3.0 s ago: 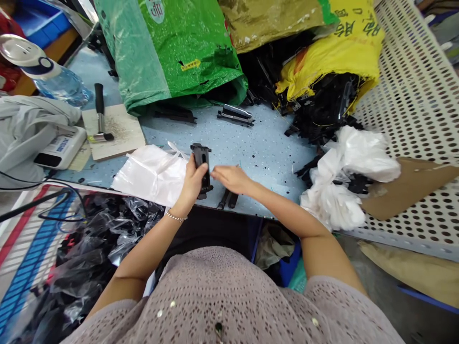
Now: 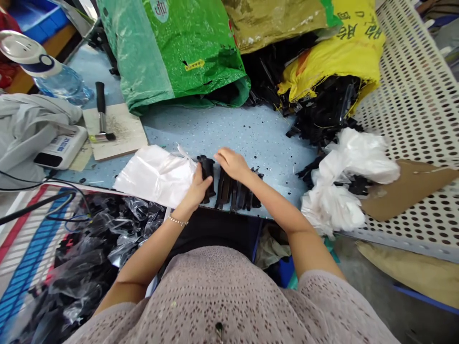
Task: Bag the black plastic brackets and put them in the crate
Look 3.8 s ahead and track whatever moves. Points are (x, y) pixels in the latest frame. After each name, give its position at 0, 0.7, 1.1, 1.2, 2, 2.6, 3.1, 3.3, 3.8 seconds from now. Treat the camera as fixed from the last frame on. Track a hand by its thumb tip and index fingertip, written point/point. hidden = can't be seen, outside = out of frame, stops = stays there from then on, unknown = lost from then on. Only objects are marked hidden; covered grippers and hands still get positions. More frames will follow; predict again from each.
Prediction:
black plastic bracket: (207, 177) (215, 184) (215, 184) hidden hidden hidden hidden hidden hidden
black plastic bracket: hidden (211, 113) (197, 162) (206, 179) (214, 189) (211, 220) (214, 186) (196, 177) (196, 171)
left hand: (217, 180)/(210, 164) (215, 177)/(212, 167) (201, 156)/(201, 155) (208, 168)/(210, 171) (213, 178)/(215, 183) (200, 203)/(206, 212) (182, 184)/(177, 185) (182, 187)/(175, 186) (163, 184)/(163, 182)
right hand: (215, 154)/(215, 158) (215, 125)/(217, 120) (210, 157)/(214, 162) (213, 157)/(216, 156) (254, 194)/(254, 180) (227, 220)/(220, 210) (219, 201)/(215, 198) (200, 191)/(197, 192) (198, 186)/(195, 189)

